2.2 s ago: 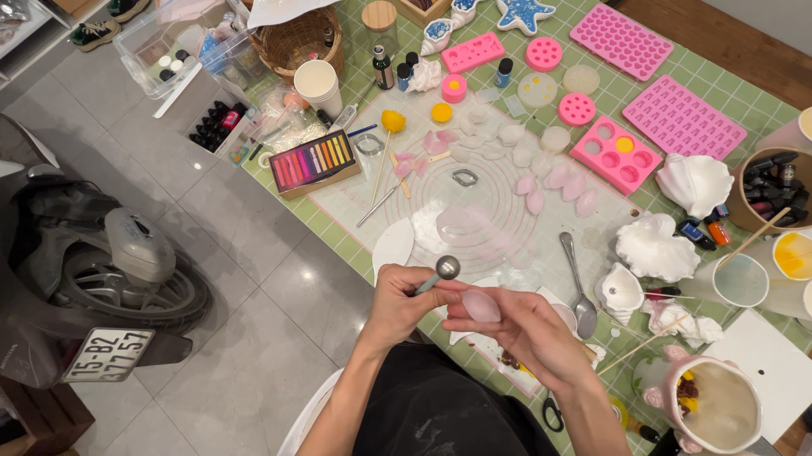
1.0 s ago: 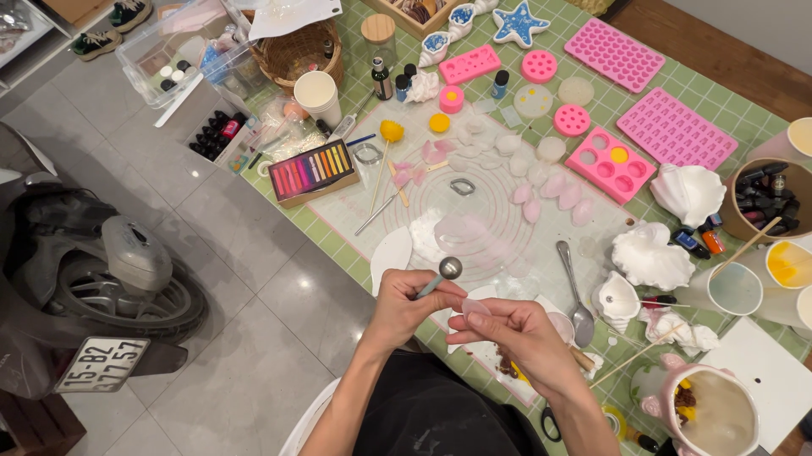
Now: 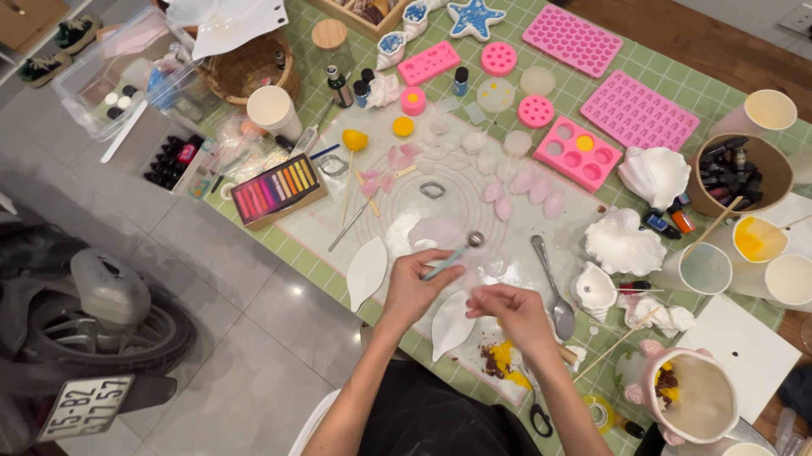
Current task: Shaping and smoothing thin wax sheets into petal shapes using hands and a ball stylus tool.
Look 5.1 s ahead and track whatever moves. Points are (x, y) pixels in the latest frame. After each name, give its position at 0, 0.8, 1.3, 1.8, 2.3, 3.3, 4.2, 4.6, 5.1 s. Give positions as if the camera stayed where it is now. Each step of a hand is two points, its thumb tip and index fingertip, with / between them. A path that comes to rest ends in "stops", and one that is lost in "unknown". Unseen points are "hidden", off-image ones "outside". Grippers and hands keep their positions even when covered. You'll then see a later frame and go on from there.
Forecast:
ball stylus tool: (448, 261) (378, 229) (340, 226) (339, 235) stops
pink wax petal: (475, 286) (512, 200) (508, 206) stops
left hand: (459, 271)/(459, 264) (389, 230)/(390, 229) (337, 230)/(335, 222) (404, 258)/(409, 253) (415, 273)/(415, 263) (429, 322)/(426, 321) (442, 336)/(434, 336) (442, 337)/(433, 338) (433, 332)/(425, 332)
right hand: (482, 294)/(474, 293) (513, 184)/(511, 188) (492, 250)/(490, 264) (476, 318)/(470, 324) (490, 329)/(481, 332) (470, 338)/(463, 340) (450, 332)/(458, 335) stops

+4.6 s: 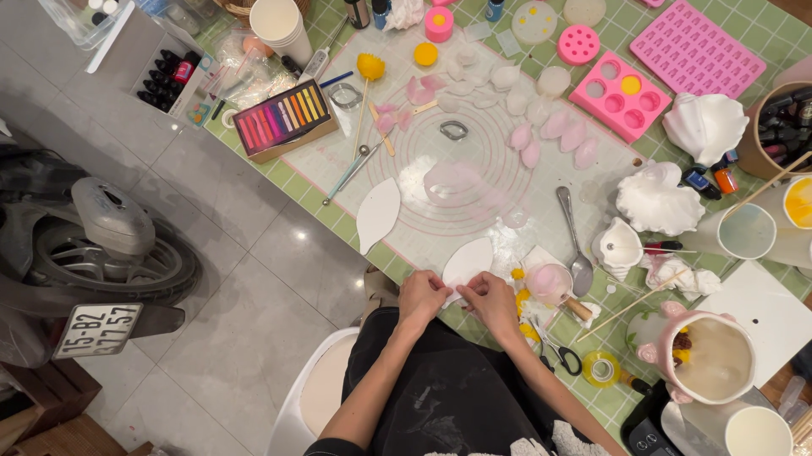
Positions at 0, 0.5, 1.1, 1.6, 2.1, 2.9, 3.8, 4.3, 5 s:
white leaf-shaped veiner mold half: (378, 213) (378, 213) (381, 212) (468, 267) (465, 269) (465, 269) (466, 262) (469, 271) (458, 259)
left hand: (451, 291)/(442, 291) (442, 285)/(433, 284) (375, 230)/(354, 220) (453, 287)/(442, 271) (445, 283)/(440, 271) (448, 282)/(443, 273) (449, 285)/(440, 279) (463, 296)/(452, 287) (454, 288)/(451, 275)
right hand: (458, 288)/(469, 292) (460, 290)/(469, 293) (482, 270)/(483, 283) (489, 255)/(490, 246) (484, 257)/(493, 246) (484, 261)/(500, 252) (461, 287)/(475, 292) (467, 296)/(481, 302) (457, 291)/(460, 273)

